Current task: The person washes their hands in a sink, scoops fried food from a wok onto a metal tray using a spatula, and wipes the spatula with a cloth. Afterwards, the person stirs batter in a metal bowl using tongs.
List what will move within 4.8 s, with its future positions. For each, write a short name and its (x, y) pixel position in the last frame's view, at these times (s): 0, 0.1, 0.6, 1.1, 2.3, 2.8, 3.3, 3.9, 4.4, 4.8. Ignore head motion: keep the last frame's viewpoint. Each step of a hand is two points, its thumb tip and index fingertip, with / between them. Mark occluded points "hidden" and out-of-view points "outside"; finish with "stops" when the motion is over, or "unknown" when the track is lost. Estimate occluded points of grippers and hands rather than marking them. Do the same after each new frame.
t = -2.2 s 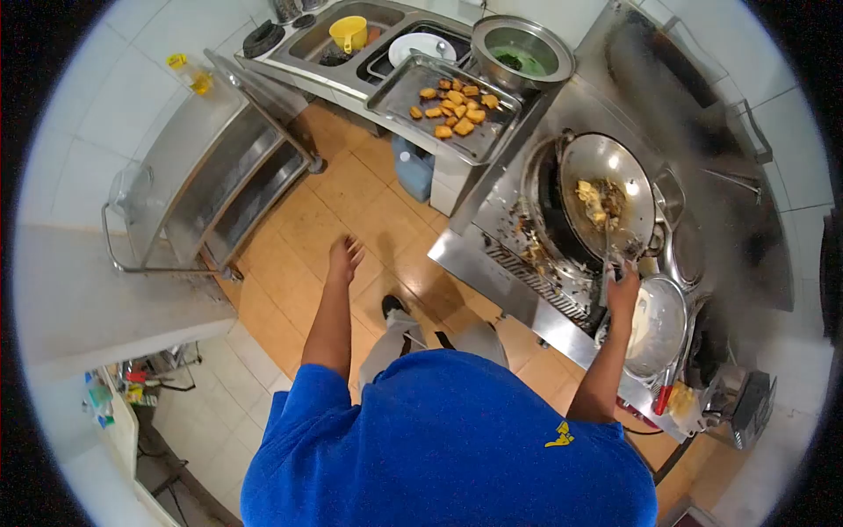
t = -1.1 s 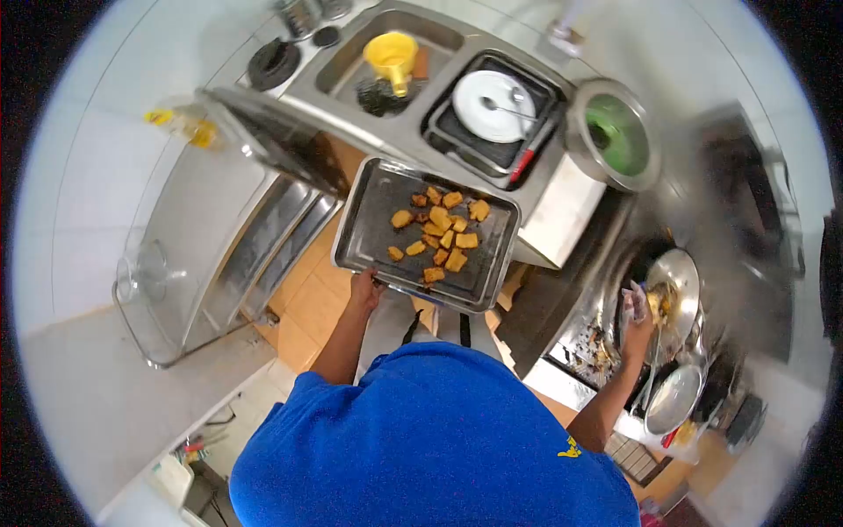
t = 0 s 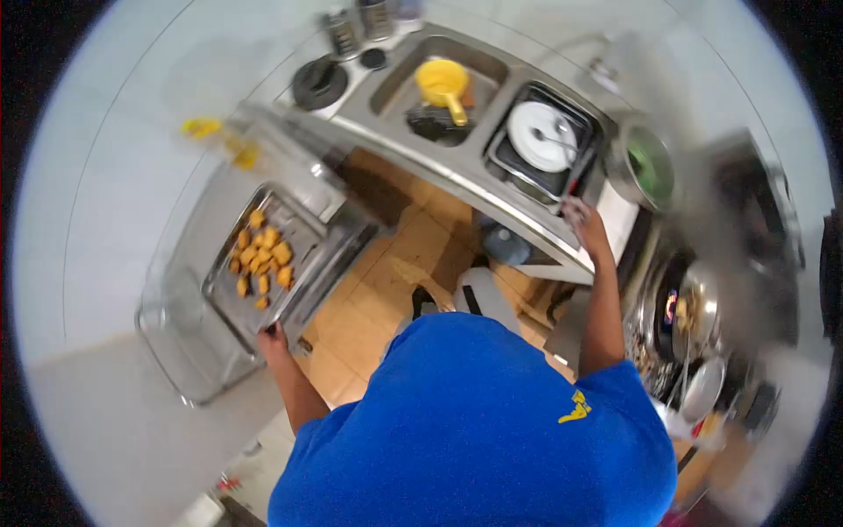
metal tray of fried food: (263, 263) (267, 249) (288, 185) stops
white plastic tap handle: (610, 83) (610, 83) (610, 83) (617, 93) (596, 99) stops
dark steel wool scourer: (636, 161) (636, 161) (636, 161) (636, 161) (636, 161) (636, 161) (636, 161) (610, 163) (609, 174) (616, 186)
left hand: (267, 322)/(270, 317) (265, 313)/(268, 310) (318, 272)/(326, 275) (619, 97)/(617, 89) (545, 102)/(531, 119) (520, 112)/(524, 120) (519, 119)/(526, 128) (506, 118)/(516, 121) stops
right hand: (568, 209)/(566, 200) (570, 178)/(569, 170) (618, 99)/(618, 93) (587, 197)/(580, 190) (532, 113)/(524, 110) (526, 109)/(517, 115) (526, 121)/(532, 115) (603, 160)/(608, 156) stops

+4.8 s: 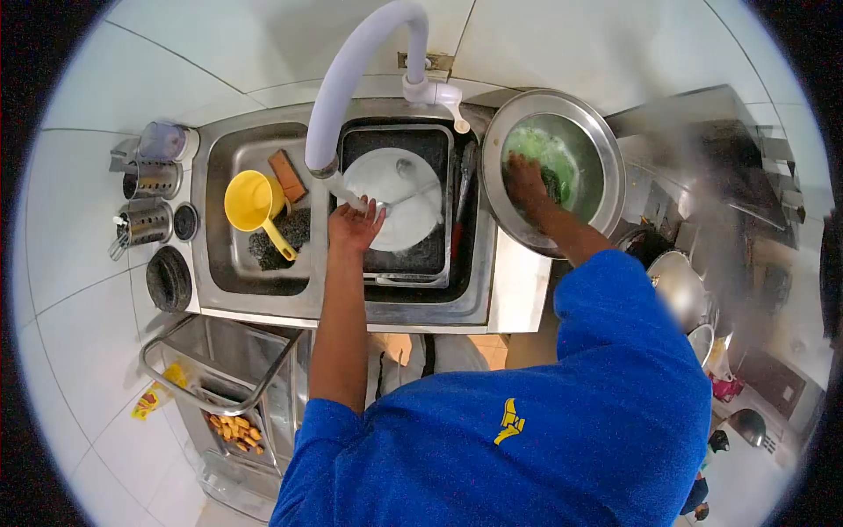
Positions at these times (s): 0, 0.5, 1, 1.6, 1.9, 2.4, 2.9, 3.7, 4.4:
dark steel wool scourer: (545, 182) (547, 193) (528, 201) stops
left hand: (348, 205)/(357, 200) (383, 226)/(391, 223) (441, 181)/(462, 173) (430, 191)/(436, 181) (425, 190)/(441, 192) (411, 188)/(428, 193) (432, 199)/(440, 200) (417, 226)/(428, 222) (355, 199)/(369, 195)
right hand: (514, 168)/(517, 160) (500, 190)/(499, 188) (526, 173)/(514, 178) (424, 187)/(420, 190) (422, 192)/(406, 197) (424, 194)/(411, 206) (431, 197)/(424, 197) (396, 217)/(403, 212) (339, 211)/(345, 213)

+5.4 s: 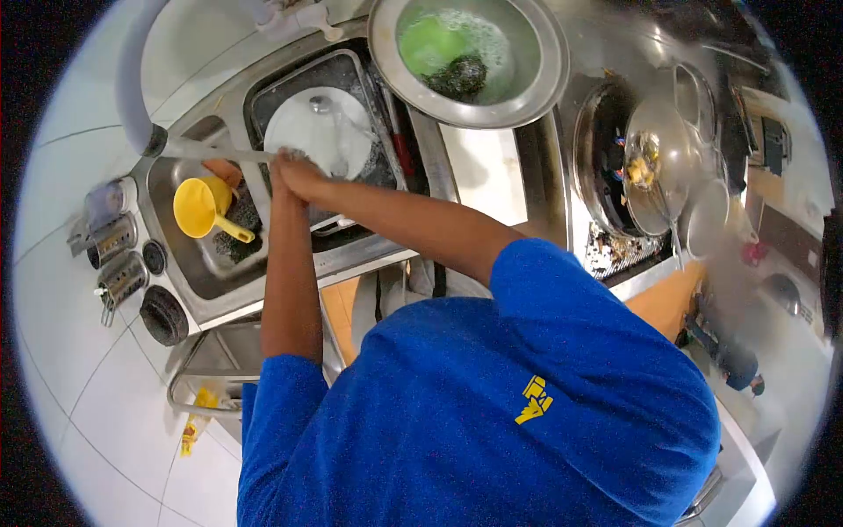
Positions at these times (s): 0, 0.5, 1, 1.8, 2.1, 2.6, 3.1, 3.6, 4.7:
left hand: (272, 149)/(287, 138) (257, 143)/(270, 133) (275, 143)/(286, 135) (273, 148)/(281, 141) (271, 145)/(291, 136) (267, 150)/(287, 131) (253, 133)/(262, 122) (231, 162)/(242, 145) (258, 141)/(280, 120)
right hand: (272, 163)/(276, 161) (255, 133)/(258, 147) (262, 153)/(260, 165) (261, 161)/(266, 155) (256, 165)/(264, 147) (286, 120)/(298, 82) (254, 150)/(259, 139) (237, 153)/(263, 112) (276, 102)/(274, 93)

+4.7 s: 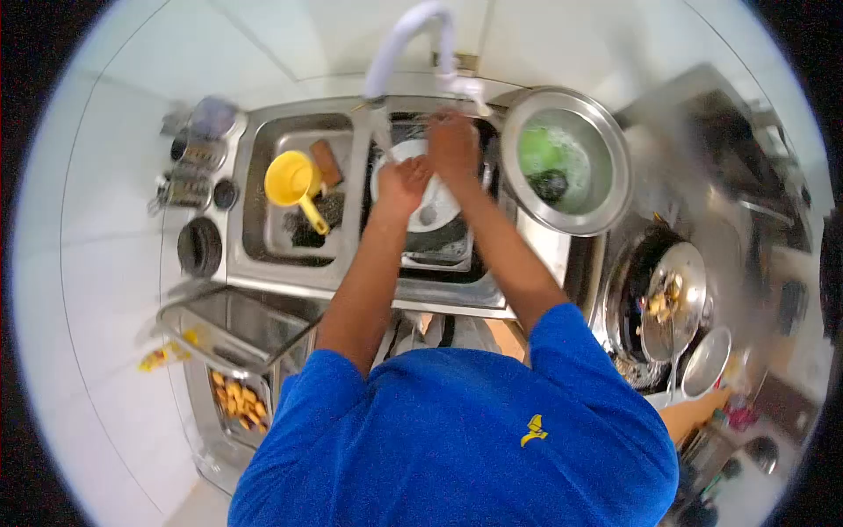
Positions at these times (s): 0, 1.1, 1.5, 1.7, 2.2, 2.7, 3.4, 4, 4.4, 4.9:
left hand: (396, 154)/(418, 149) (376, 134)/(397, 133) (384, 188)/(402, 186) (393, 203)/(411, 190) (425, 270)/(437, 265) (412, 377)/(412, 389) (574, 403)/(572, 393) (494, 397)/(498, 393) (480, 364)/(476, 358) (505, 432)/(511, 437)
right hand: (430, 134)/(429, 126) (383, 128)/(364, 142) (392, 186)/(382, 194) (431, 190)/(424, 187) (469, 250)/(467, 250) (436, 384)/(438, 383) (601, 419)/(592, 402) (588, 442)/(578, 440) (656, 424)/(658, 417) (671, 430)/(666, 435)

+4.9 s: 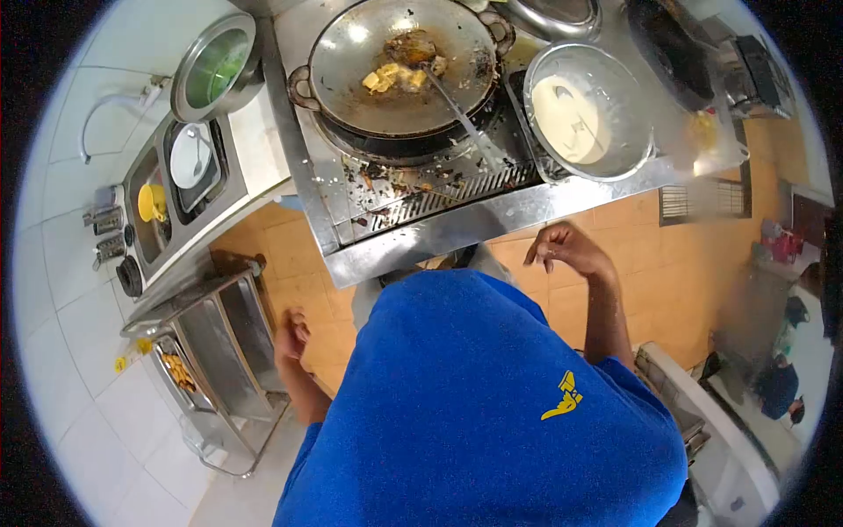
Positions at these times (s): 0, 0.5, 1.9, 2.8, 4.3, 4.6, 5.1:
long metal spatula: (453, 105) (453, 105) (453, 105) (456, 98) (446, 114) (451, 110) (481, 94)
battered food pieces: (394, 78) (394, 78) (394, 78) (394, 78) (383, 84) (379, 88) (389, 77)
left hand: (287, 309)/(298, 315) (290, 302)/(301, 297) unknown
right hand: (540, 242)/(542, 258) (559, 266)/(541, 266) (480, 113)/(494, 116) (490, 142)/(477, 146) (498, 156)/(488, 170) (502, 174)/(499, 181) (530, 164)/(530, 171)

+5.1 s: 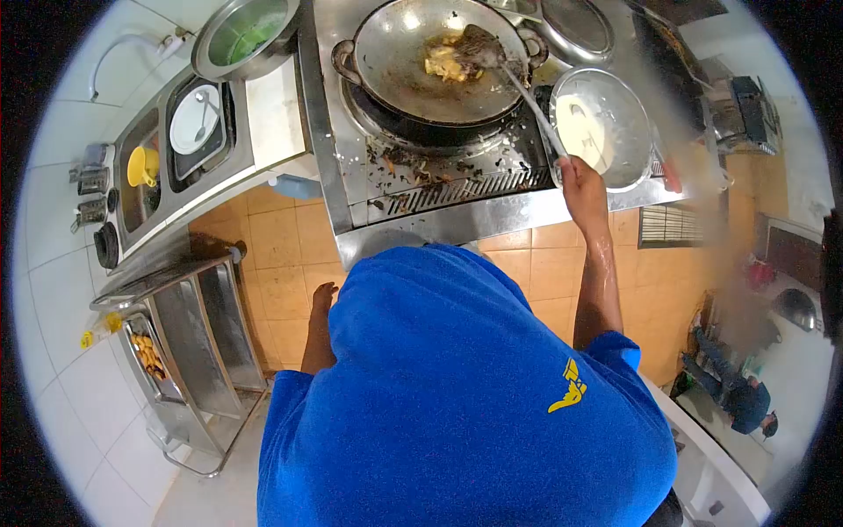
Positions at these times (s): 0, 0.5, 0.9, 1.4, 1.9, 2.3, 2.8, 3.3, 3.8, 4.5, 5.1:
long metal spatula: (524, 96) (498, 88) (491, 78) (521, 90) (514, 90) (490, 101) (482, 112) (499, 100) (539, 91) (532, 65) (527, 58)
battered food pieces: (448, 63) (443, 63) (437, 68) (437, 64) (437, 64) (422, 67) (422, 70) (436, 72) (446, 59) stops
left hand: (329, 283)/(334, 282) (328, 289)/(333, 288) (331, 284)/(335, 282) (331, 288)/(335, 286) (331, 288)/(334, 286) (330, 288)/(333, 287) (331, 288)/(333, 286) (331, 285)/(332, 283) (328, 291)/(329, 289) (341, 314)/(343, 313) (349, 339)/(350, 338)
right hand: (565, 161)/(561, 168) (537, 130)/(530, 139) (549, 132)/(540, 144) (557, 140)/(551, 147) (562, 152)/(558, 160) (538, 151)/(536, 161) (530, 156)/(521, 169) (557, 162)/(547, 168) (578, 150)/(572, 158) (582, 119)/(577, 124) (575, 112)/(569, 116)

